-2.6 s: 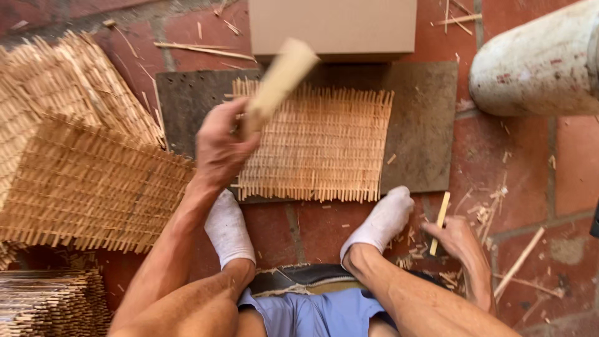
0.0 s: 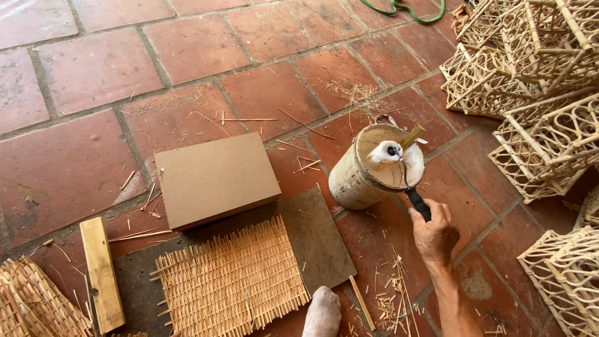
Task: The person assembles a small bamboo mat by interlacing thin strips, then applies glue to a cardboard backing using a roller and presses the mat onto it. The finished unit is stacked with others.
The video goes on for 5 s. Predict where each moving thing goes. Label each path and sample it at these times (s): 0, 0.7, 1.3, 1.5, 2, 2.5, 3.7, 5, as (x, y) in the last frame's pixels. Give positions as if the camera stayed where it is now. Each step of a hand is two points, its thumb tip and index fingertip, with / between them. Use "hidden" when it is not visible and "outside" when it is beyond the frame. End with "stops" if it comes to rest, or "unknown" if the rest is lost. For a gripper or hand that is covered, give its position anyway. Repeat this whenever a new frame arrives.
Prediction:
glue roller with black handle: (404, 178) (419, 169) (267, 158) (224, 154) (257, 145) (258, 148) (190, 134) (266, 171)
right hand: (412, 210)/(425, 202) (431, 198)/(432, 192) (298, 159)/(299, 156) (258, 151)/(262, 147) (280, 132)/(289, 124) (276, 140)/(287, 132) (218, 125)/(229, 117) (293, 171)/(289, 167)

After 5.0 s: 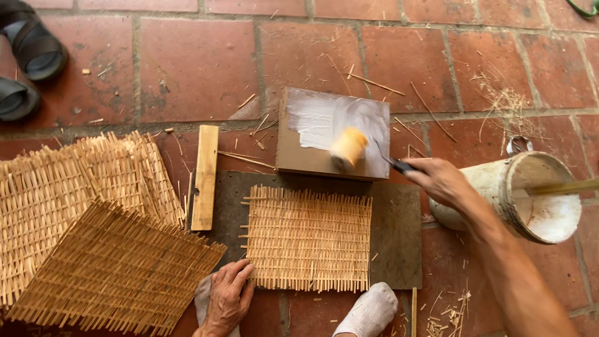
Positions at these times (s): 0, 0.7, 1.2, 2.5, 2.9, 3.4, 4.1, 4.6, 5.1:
glue roller with black handle: (374, 154) (391, 156) (317, 108) (352, 131) (408, 134) (414, 126) (347, 83) (403, 97) (306, 86)
left hand: (252, 283)/(250, 264) (252, 284)/(252, 266) (252, 278)/(252, 261) (249, 285)/(250, 267) (249, 288)/(250, 270) (248, 288)/(248, 270) (249, 291)/(250, 274) stops
right hand: (406, 169)/(401, 161) (421, 163)/(420, 153) (330, 147)/(328, 144) (388, 135)/(392, 131) (447, 138)/(450, 139) (442, 131)/(452, 130) (375, 80)/(389, 77) (437, 92)/(447, 96) (338, 84)/(351, 85)

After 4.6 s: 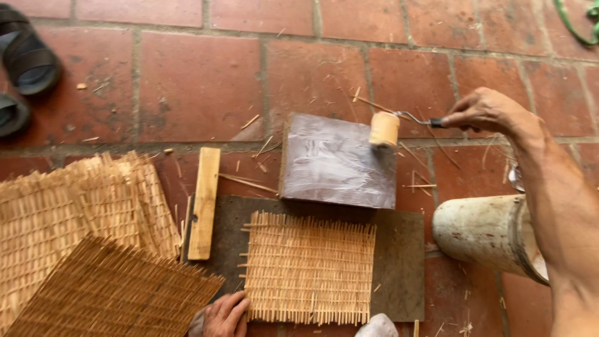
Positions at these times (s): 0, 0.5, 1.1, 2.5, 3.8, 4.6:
glue roller with black handle: (408, 122) (312, 109) (403, 152) (314, 168) (492, 201) (539, 302)
left hand: (243, 315)/(246, 299) (241, 314)/(243, 299) (239, 314)/(242, 296) (241, 305)/(242, 289) (242, 302)/(243, 287) (242, 297)/(242, 283)
right hand: (443, 121)/(453, 123) (345, 110)/(357, 110) (437, 154)/(445, 153) (343, 172)/(351, 165) (518, 245)/(509, 233) (483, 335)/(500, 328)

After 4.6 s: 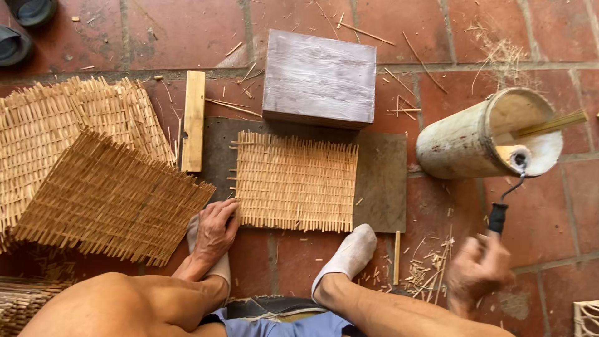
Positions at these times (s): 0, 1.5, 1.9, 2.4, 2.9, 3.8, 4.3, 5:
glue roller with black handle: (510, 190) (497, 202) stops
woven bamboo mat: (295, 182) (306, 188) (301, 208) (282, 138) (296, 103) (305, 101) (310, 97) (315, 94)
left hand: (237, 217)/(236, 204) (222, 186)/(236, 183) (203, 182)/(213, 186) (214, 127)/(212, 115) (239, 81)/(237, 73) (247, 86)/(244, 78) (257, 88)/(249, 75) (270, 87)/(235, 61)
right hand: (462, 239)/(478, 230) (375, 214)/(375, 209) (399, 215)/(395, 201) (368, 142)/(368, 133) (372, 106)/(376, 101) (376, 103)/(374, 104) (377, 106)/(382, 93) (377, 109)/(385, 89)

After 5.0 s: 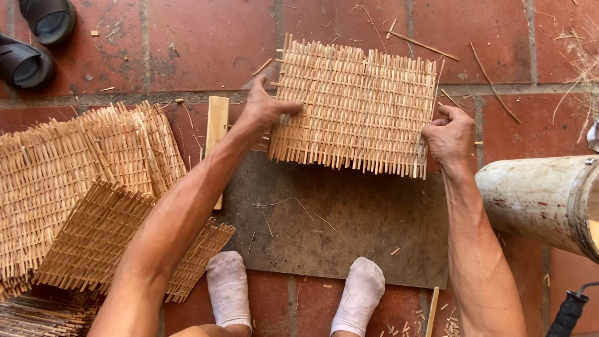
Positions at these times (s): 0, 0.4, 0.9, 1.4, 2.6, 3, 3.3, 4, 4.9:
woven bamboo mat: (354, 108) (352, 108) (350, 110) (328, 141) (328, 190) (334, 187) (325, 190) (346, 165) (229, 144)
left hand: (302, 108)/(263, 73) (299, 106)/(279, 82) (299, 106)/(288, 90) (274, 132)/(263, 113) (276, 191)/(274, 183) (276, 187)/(275, 180) (271, 190)/(269, 186) (280, 174)/(278, 165) (121, 233)/(121, 212)
right hand: (429, 132)/(442, 107) (428, 133)/(445, 107) (431, 134)/(445, 112) (404, 164)/(415, 150) (402, 208)/(406, 198) (403, 204)/(408, 195) (409, 212)/(411, 202) (440, 182)/(440, 172) (347, 101)/(348, 88)

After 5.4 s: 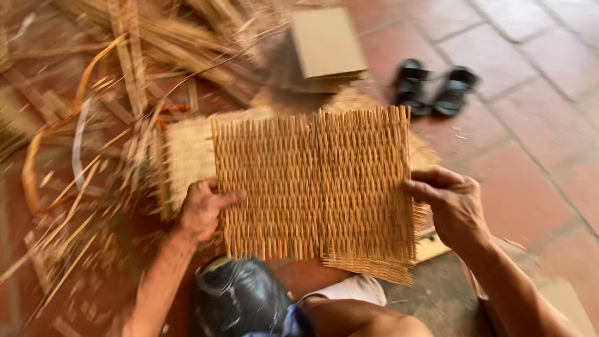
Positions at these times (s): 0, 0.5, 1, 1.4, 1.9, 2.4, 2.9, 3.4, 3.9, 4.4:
woven bamboo mat: (315, 185) (205, 182) (216, 160) (218, 163) stops
left hand: (240, 196)/(238, 181) (147, 204)/(130, 197) (169, 167)/(153, 161) (172, 168)/(152, 161) (175, 166)/(160, 162) (173, 167)/(160, 164) (175, 170)/(160, 169) (175, 163)/(199, 147) (243, 164)/(215, 138) (239, 164)/(216, 144)
right hand: (409, 185)/(407, 177) (275, 160)/(273, 156) (279, 145)/(278, 142) (277, 147)/(278, 146) (274, 148)/(280, 146) (275, 148)/(282, 147) (275, 150)/(282, 148) (275, 150)/(285, 145) (274, 152)/(287, 140) (230, 141)/(228, 118)

